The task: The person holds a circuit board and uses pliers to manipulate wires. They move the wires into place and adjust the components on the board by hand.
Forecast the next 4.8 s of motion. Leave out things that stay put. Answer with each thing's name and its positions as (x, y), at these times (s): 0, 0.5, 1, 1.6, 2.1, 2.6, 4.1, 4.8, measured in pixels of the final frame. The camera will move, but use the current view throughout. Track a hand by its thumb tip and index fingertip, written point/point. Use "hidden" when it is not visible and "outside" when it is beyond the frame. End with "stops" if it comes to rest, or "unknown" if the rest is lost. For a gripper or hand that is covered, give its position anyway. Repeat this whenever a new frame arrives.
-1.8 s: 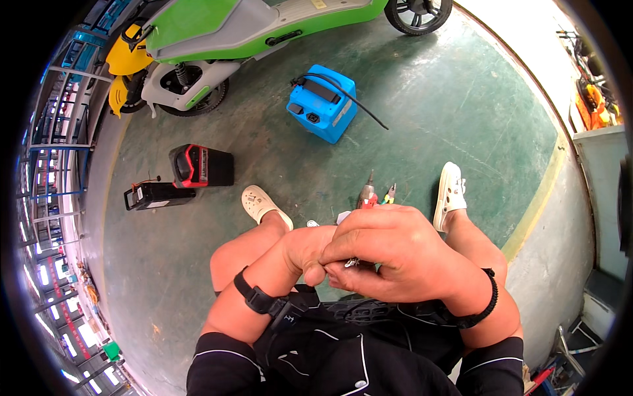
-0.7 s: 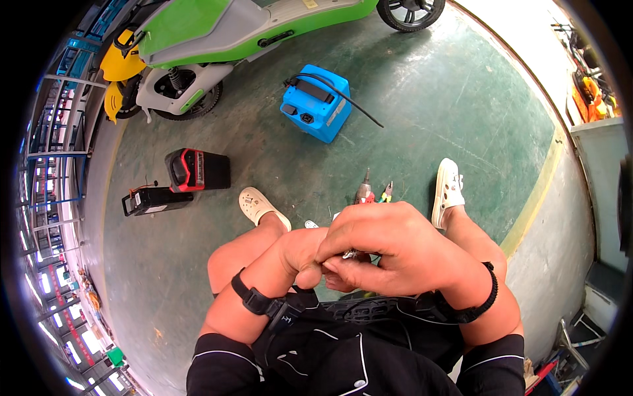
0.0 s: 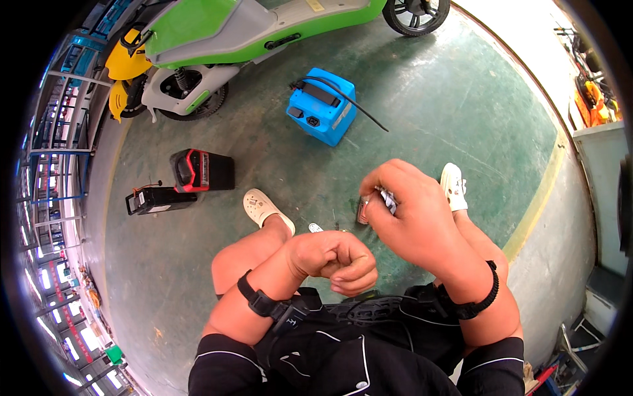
white circuit board with colored wires: (389, 201) hidden hidden hidden hidden (372, 209) hidden hidden
left hand: (323, 250)/(332, 278) (307, 196)/(377, 226) (317, 188)/(353, 210) (325, 188)/(352, 210) (328, 188)/(353, 210) (296, 200)/(352, 245) (328, 198)/(366, 207) (323, 204)/(370, 204)
right hand: (367, 197)/(374, 192) (352, 222)/(345, 212) (350, 211)/(345, 200) (353, 209)/(351, 199) (355, 209)/(355, 200) (352, 215)/(349, 205) (351, 214)/(344, 204) (350, 215)/(348, 214)

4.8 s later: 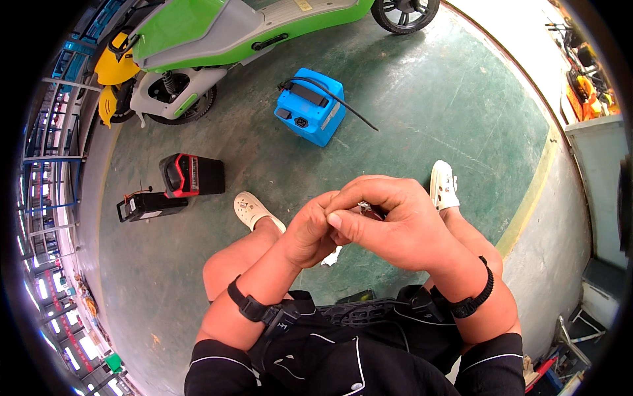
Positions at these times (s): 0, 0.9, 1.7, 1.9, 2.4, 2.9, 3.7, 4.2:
white circuit board with colored wires: hidden hidden (397, 201) (394, 215) (389, 217) (387, 217) (385, 211) (341, 203)
left hand: (311, 210)/(360, 207) (313, 205)/(358, 211) (336, 203)/(369, 182) (336, 199)/(362, 171) (340, 204)/(359, 173) (336, 204)/(356, 172) (334, 186)/(339, 170) (309, 171)/(329, 155)
right hand: (339, 220)/(337, 219) (341, 215)/(339, 216) (383, 160)/(378, 164) (374, 174)/(370, 175) (367, 178)/(362, 179) (365, 179)/(360, 179) (371, 168)/(357, 171) (398, 147)/(353, 139)

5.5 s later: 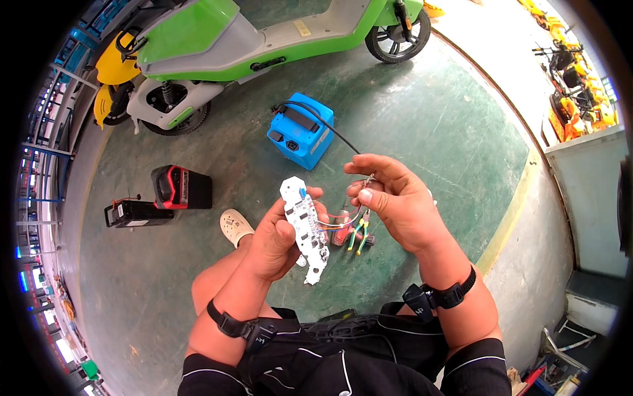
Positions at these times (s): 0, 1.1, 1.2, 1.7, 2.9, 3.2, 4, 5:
white circuit board with colored wires: (306, 230) (336, 239) (339, 234) (324, 250) (322, 248) (314, 257) (307, 239) (311, 235)
left hand: (283, 226)/(317, 188) (315, 230)/(352, 219) (330, 226)/(360, 216) (315, 251)/(347, 241) (320, 272)/(337, 247) (303, 261)/(337, 250) (303, 237)/(327, 223) (294, 221)/(336, 220)
right hand: (362, 193)/(356, 162) (390, 196)/(384, 180) (389, 196)/(385, 179) (370, 215)/(361, 197) (349, 221)/(347, 216) (353, 221)/(348, 217) (370, 203)/(356, 201) (374, 219)/(378, 207)

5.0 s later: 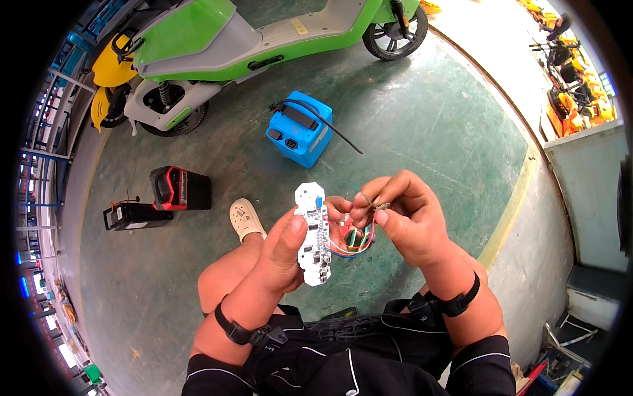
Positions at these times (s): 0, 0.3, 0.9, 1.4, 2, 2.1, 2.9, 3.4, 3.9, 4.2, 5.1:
white circuit board with colored wires: (314, 234) (308, 231) (318, 235) (306, 227) (281, 224) (288, 225) (279, 218) (311, 216) (305, 199) (315, 204) (317, 210)
left hand: (296, 221)/(338, 218) (284, 221)/(333, 214) (308, 236)/(341, 219) (292, 216)/(326, 200) (254, 195)/(302, 215) (263, 193)/(311, 214) (260, 190)/(299, 205) (290, 187)/(330, 198) (332, 210)/(326, 196) (345, 220)/(334, 202) (342, 221)/(332, 204)
right hand: (376, 216)/(380, 205) (362, 237)/(364, 225) (357, 234)/(362, 224) (374, 206)/(370, 201) (379, 190)/(367, 197) (379, 190)/(368, 196) (418, 161)/(407, 169) (370, 199)/(365, 202) (366, 188)/(361, 192) (356, 197)/(351, 198) (347, 209)/(345, 209)

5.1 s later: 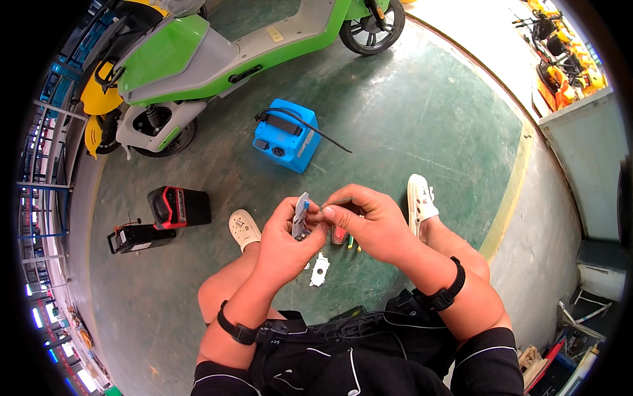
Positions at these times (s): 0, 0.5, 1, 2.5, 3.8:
white circuit board with colored wires: (301, 217) (288, 205) (283, 205) (308, 212) (302, 222)
left hand: (327, 225)/(316, 209) (316, 214)/(303, 199) (311, 214)/(296, 196) (327, 221)/(319, 205) (322, 226)/(309, 204)
right hand: (329, 213)/(328, 213) (332, 223)/(330, 223) (331, 224)/(333, 226) (341, 195)/(335, 203) (325, 212)/(326, 213)

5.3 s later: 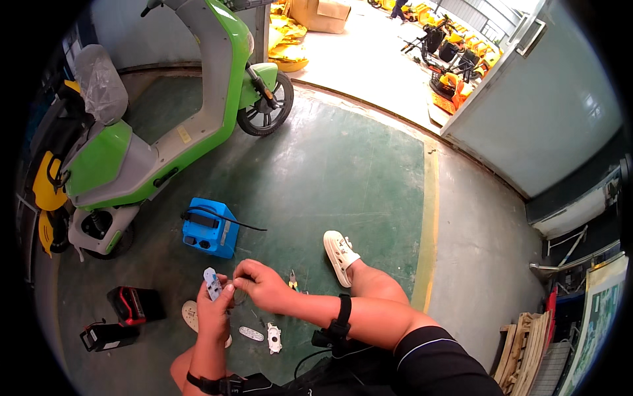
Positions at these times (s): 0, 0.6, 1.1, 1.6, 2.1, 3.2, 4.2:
white circuit board with colored wires: (213, 284) (228, 295) (224, 291) (187, 278) (199, 279) (211, 281) (224, 291)
left hand: (229, 286)/(223, 279) (235, 298)/(224, 282) (236, 291)/(224, 283) (203, 276)/(195, 271) (215, 280)/(206, 271) (233, 286)/(223, 275) (232, 288)/(223, 280)
right hand: (236, 283)/(239, 280) (231, 278)/(236, 283) (236, 279)/(241, 283) (253, 270)/(249, 264) (275, 299)/(273, 295) (238, 282)/(240, 276) (236, 275)/(237, 279)

